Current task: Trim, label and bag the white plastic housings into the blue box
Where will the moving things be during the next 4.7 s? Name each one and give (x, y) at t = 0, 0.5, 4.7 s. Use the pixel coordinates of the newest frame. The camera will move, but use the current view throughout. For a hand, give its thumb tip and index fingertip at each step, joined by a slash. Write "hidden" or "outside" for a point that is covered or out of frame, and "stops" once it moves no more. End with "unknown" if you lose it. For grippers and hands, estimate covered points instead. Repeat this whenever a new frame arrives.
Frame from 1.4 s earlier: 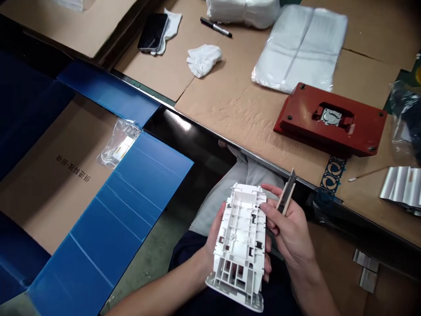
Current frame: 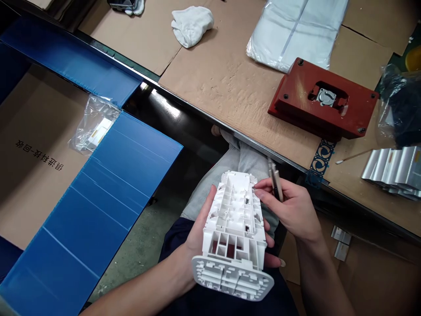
metal utility knife: (275, 181) (265, 187) (303, 135)
white cloth glove used as a rag: (191, 25) (191, 25) outside
right hand: (257, 190)/(256, 188) (255, 193)/(253, 199) outside

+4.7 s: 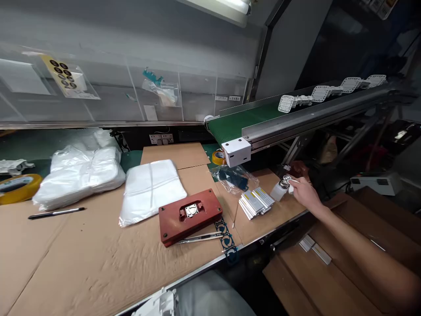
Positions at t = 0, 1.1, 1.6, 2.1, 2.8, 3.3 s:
white cloth glove used as a rag: (291, 183) hidden hidden (265, 263) outside outside

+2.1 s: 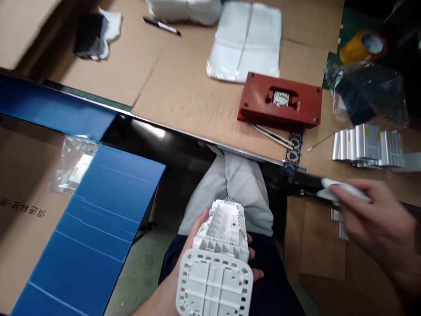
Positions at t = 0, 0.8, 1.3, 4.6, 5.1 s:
white plastic housing: (220, 255) (223, 298) (224, 300) (182, 104) (182, 104)
white cloth glove used as a rag: (343, 190) (266, 236) (280, 233) hidden outside
left hand: (213, 208)/(245, 235) (228, 236)/(259, 279) (225, 240)/(255, 275) outside unknown
right hand: (344, 205)/(331, 191) (269, 255)/(262, 256) (270, 265)/(271, 267) unknown

